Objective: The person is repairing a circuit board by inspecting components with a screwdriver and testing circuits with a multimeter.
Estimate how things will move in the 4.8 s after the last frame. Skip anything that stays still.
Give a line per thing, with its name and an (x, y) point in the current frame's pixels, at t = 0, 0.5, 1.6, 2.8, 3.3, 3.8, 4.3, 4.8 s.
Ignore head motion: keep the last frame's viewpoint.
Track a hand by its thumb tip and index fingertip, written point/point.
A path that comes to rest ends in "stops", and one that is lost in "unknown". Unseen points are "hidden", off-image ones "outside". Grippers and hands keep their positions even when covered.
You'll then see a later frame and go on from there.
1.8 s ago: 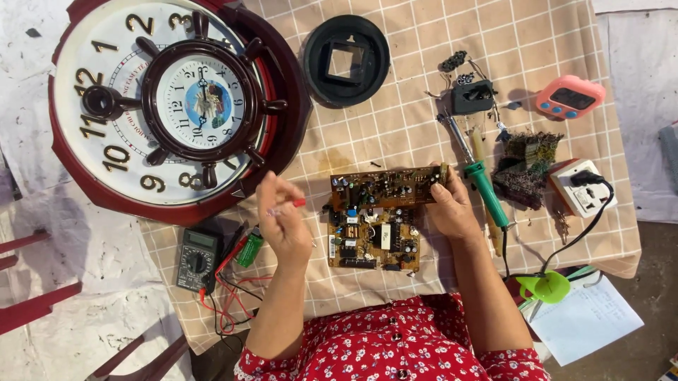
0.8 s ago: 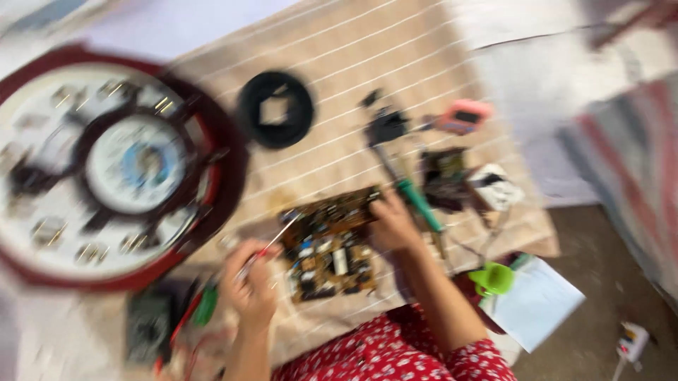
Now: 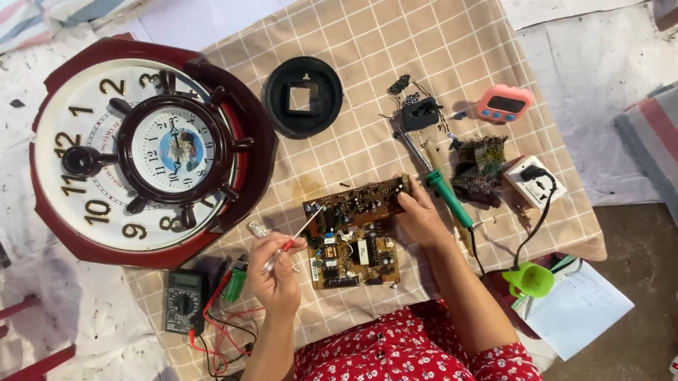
screwdriver with clear and red handle: (287, 246) (302, 250) (297, 260) (333, 254) (337, 246) (257, 240) (271, 242) (309, 244)
long brown circuit board: (357, 205) (357, 204) (358, 201) (354, 202) (353, 205) (352, 210) (349, 180) (343, 171)
left hand: (283, 254)/(286, 243) (300, 257)/(302, 246) (293, 266)/(295, 258) (337, 263)/(338, 258) (345, 254)/(343, 246) (249, 242)/(254, 237) (266, 246)/(265, 237) (311, 248)/(308, 239)
right hand: (397, 198)/(393, 172) (400, 196)/(393, 175) (400, 195)/(392, 173) (399, 194)/(394, 172) (399, 195)/(391, 175) (395, 199)/(386, 184) (377, 177)/(383, 153) (326, 257)/(306, 238)

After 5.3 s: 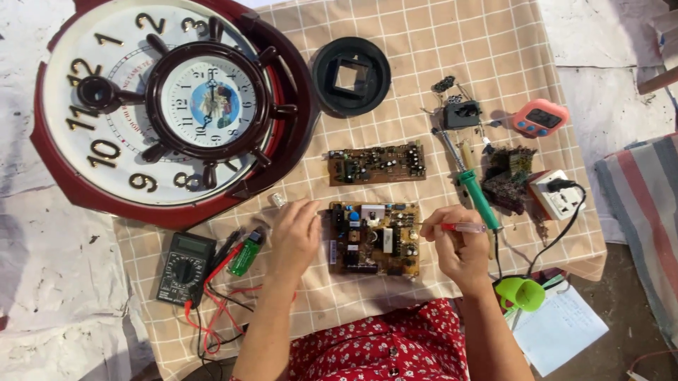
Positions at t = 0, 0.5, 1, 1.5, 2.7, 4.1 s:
left hand: (320, 218)/(320, 206) (320, 224)/(317, 231) (325, 231)/(322, 233) (324, 228)/(321, 228) (324, 223)/(322, 223) (324, 225)/(322, 222)
right hand: (434, 224)/(442, 227) (438, 227)/(447, 231) (436, 229)/(443, 230) (440, 231)/(447, 232) (453, 222)/(445, 220) (443, 226)/(433, 227)

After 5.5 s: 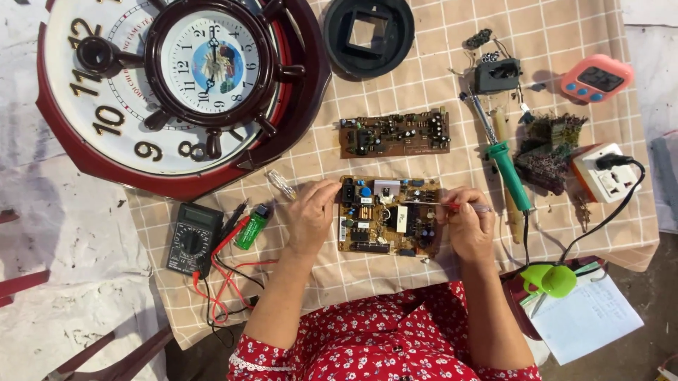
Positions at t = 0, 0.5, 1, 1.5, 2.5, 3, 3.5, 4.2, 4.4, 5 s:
screwdriver with clear and red handle: (453, 206) (454, 207) (374, 197) (399, 198) (391, 205) (357, 214) (370, 212) (390, 208) (396, 206) (373, 195)
left hand: (333, 191)/(339, 187) (335, 195)/(338, 193) (334, 193)/(334, 189) (325, 196)/(325, 197) (330, 197)/(333, 190) (333, 207)/(327, 193) (332, 224)/(327, 208) (324, 215)/(328, 206) (319, 197)/(324, 193) (340, 191)/(343, 190)
right hand: (468, 204)/(462, 205) (471, 207)/(464, 207) (373, 194)/(370, 196) (402, 199)/(398, 199) (393, 203)/(389, 206) (352, 215)/(346, 209) (336, 225)/(330, 219) (375, 222)/(369, 216) (389, 206)/(381, 201) (362, 192)/(359, 193)

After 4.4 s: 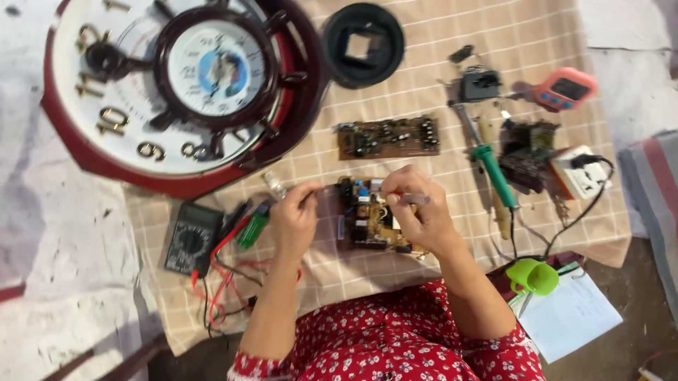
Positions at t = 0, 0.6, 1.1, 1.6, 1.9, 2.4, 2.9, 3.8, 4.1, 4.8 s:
screwdriver with clear and red handle: (394, 197) (372, 188) (362, 187) (355, 187) (350, 186) (345, 187) (331, 189) stops
left hand: (319, 193)/(323, 189) (338, 189)/(340, 188) stops
right hand: (388, 196)/(380, 192) (362, 184)/(359, 185) (355, 184)/(352, 186) (349, 187)/(345, 186) (343, 187)/(339, 186) (336, 189)/(331, 185) (324, 188)/(322, 182) (334, 184)/(328, 180) (329, 190)/(323, 187) (328, 190)/(323, 183)

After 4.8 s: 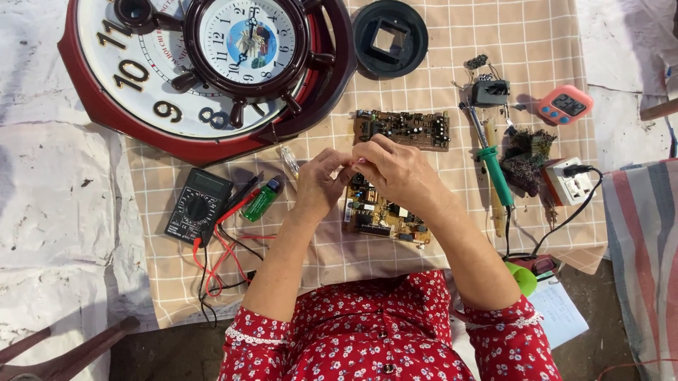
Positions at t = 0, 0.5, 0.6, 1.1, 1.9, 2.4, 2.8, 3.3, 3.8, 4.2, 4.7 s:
right hand: (356, 163)/(351, 156) (351, 169)/(349, 165) (351, 169)/(346, 167) (358, 172)/(353, 164) (351, 171)/(347, 163) (353, 167)/(348, 163) (351, 167)/(346, 158) (353, 168)/(344, 163) (354, 172)/(349, 163) (348, 174)/(338, 168) (379, 169)/(364, 154)

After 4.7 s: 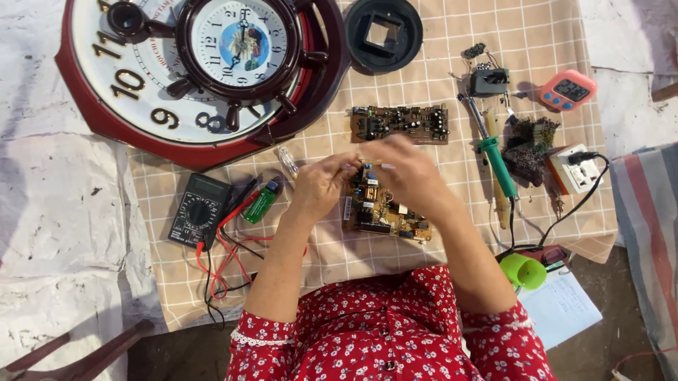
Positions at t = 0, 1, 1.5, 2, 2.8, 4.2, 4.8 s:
left hand: (351, 169)/(353, 167) (333, 159)/(343, 157) (349, 147)/(339, 129) (353, 151)/(346, 142) (350, 154)/(340, 144) (355, 157)/(348, 149) (348, 158)/(343, 143)
right hand: (375, 166)/(359, 151) (428, 212)/(417, 198) stops

